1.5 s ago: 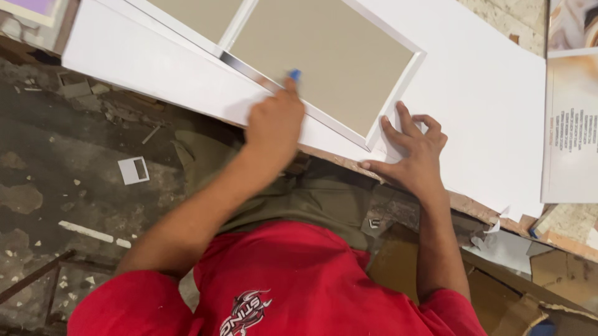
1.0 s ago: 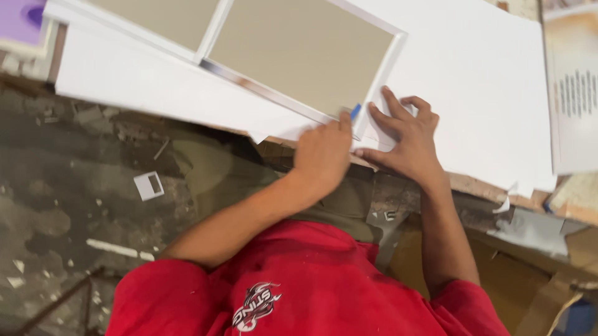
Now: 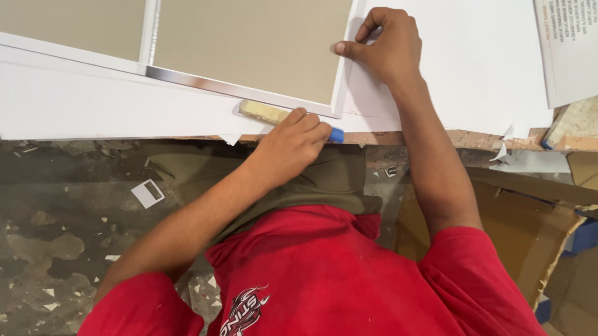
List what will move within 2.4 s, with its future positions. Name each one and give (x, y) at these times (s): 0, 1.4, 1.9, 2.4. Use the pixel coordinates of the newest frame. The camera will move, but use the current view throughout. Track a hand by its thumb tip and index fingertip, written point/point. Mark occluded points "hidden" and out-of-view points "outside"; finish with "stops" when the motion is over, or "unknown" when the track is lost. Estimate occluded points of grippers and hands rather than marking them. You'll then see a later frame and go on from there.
grey board book cover with printed wrap: (168, 42) outside (167, 38) (143, 55)
blue and cream taped hand tool: (290, 120) outside outside outside
left hand: (318, 143)/(319, 137) outside (16, 32)/outside outside
right hand: (338, 50)/(365, 45) (346, 83)/(344, 62) (333, 45)/(356, 16) (335, 42)/(385, 7)

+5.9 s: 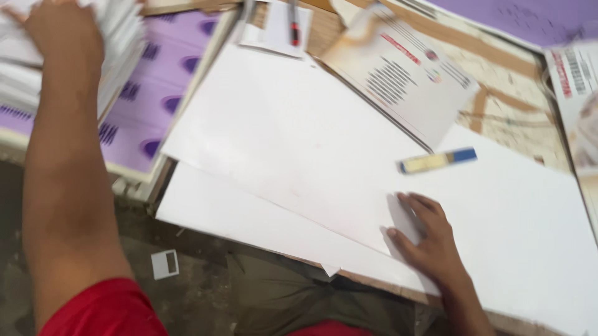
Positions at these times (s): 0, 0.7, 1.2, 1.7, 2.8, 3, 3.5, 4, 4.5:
grey board book cover with printed wrap: (400, 75) (409, 80) (442, 102) (437, 96) (337, 170) (345, 171) (359, 184) (346, 166) (350, 175)
blue and cream taped hand tool: (436, 161) (436, 161) (436, 161) (436, 161) (436, 161) (510, 216) (470, 190) (339, 148) (344, 140)
left hand: (84, 6)/(72, 7) (377, 56)/(355, 26) (399, 84)/(365, 84) (394, 75)/(401, 51) (300, 177)/(305, 179) (333, 224)/(333, 230) (424, 229)/(408, 198) (335, 166)/(329, 153) (335, 150)/(335, 121)
right hand: (393, 233)/(403, 197) (446, 140)/(459, 132) (529, 134)/(521, 129) (430, 163)/(455, 123) (496, 172)/(544, 169) (509, 192)/(538, 190) (483, 161)/(501, 143) (381, 173)/(397, 145) (382, 179)/(392, 148)

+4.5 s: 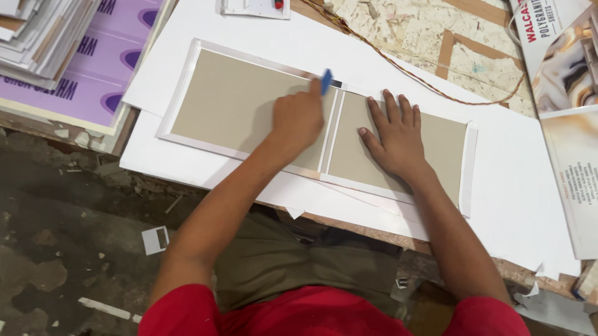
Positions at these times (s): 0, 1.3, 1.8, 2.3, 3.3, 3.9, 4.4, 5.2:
grey board book cover with printed wrap: (332, 131) (326, 135) (320, 135) (321, 133) (317, 126) (326, 127) (333, 136) (333, 130)
blue and cream taped hand tool: (322, 93) (265, 57) (349, 100) (381, 106) (483, 139) (473, 147) (486, 150) (507, 147)
left hand: (313, 104)/(311, 74) (268, 74)/(250, 45) (334, 122)/(340, 81) (368, 125)/(368, 91) (459, 150)/(459, 119) (443, 145)/(468, 140) (474, 156)/(479, 148) (485, 148)/(495, 146)
right hand: (362, 131)/(372, 98) (409, 116)/(447, 103) (441, 123)/(478, 124) (445, 130)/(475, 130) (477, 136)/(478, 130) (479, 141)/(485, 142) (460, 197)/(468, 194) (458, 238)/(469, 229)

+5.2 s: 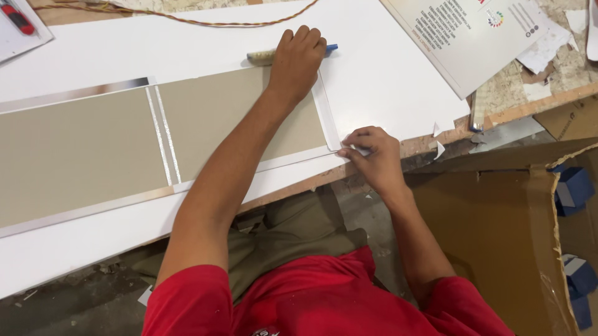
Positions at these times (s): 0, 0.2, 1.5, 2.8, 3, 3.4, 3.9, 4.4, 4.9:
grey board book cover with printed wrap: (163, 135) (167, 130) (166, 144) (162, 132) (161, 133) (155, 133) stops
blue and cream taped hand tool: (292, 54) (289, 57) (300, 136) (296, 143) (288, 150) (275, 154) (276, 152) stops
left hand: (316, 56)/(322, 49) (311, 56)/(315, 47) (329, 140)/(331, 139) (321, 157)/(321, 158) (311, 167)/(310, 166) (290, 175)/(304, 165) (293, 167)/(303, 158) stops
right hand: (341, 154)/(344, 139) (348, 149)/(341, 139) (308, 88)/(306, 79) (305, 82)/(299, 76) (305, 82)/(298, 75) (302, 82)/(296, 72) (319, 64)/(314, 46) (318, 64)/(330, 69) (328, 65)/(328, 69)

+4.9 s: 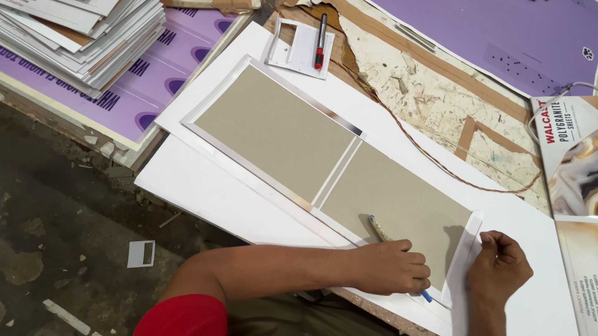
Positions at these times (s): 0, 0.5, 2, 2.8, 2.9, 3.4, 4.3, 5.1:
right hand: (487, 236)/(484, 238) (494, 238)/(484, 236) (494, 233)/(486, 229) (503, 249)/(485, 253) (504, 249)/(484, 252) (504, 243)/(481, 250) (495, 236)/(482, 237) (493, 241)/(478, 243)

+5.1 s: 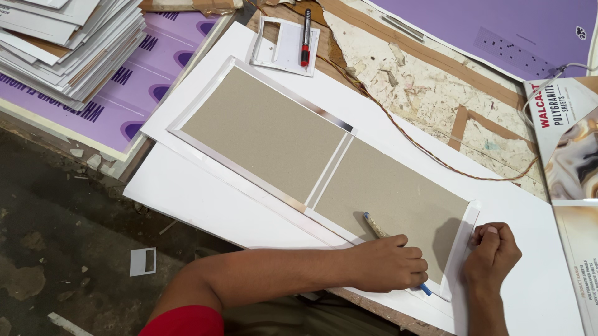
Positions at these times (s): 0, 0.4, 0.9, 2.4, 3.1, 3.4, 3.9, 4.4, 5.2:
blue and cream taped hand tool: (397, 254) (397, 254) (397, 254) (397, 253) (398, 254) (398, 253) (398, 253) (398, 251) (384, 233)
left hand: (410, 282)/(420, 278) (411, 281)/(419, 277) (411, 281)/(420, 278) (411, 278)/(421, 276) (410, 279)/(420, 277) (411, 279)/(421, 277) (410, 277)/(420, 277) (406, 272)/(421, 273) (410, 249)/(415, 240)
right hand: (492, 231)/(478, 233) (490, 233)/(473, 239) (504, 228)/(488, 229) (480, 218)/(477, 213) (493, 223)/(482, 218) (499, 226)/(484, 228) (494, 226)/(479, 228) (499, 225)/(484, 230) (459, 223)/(461, 225)

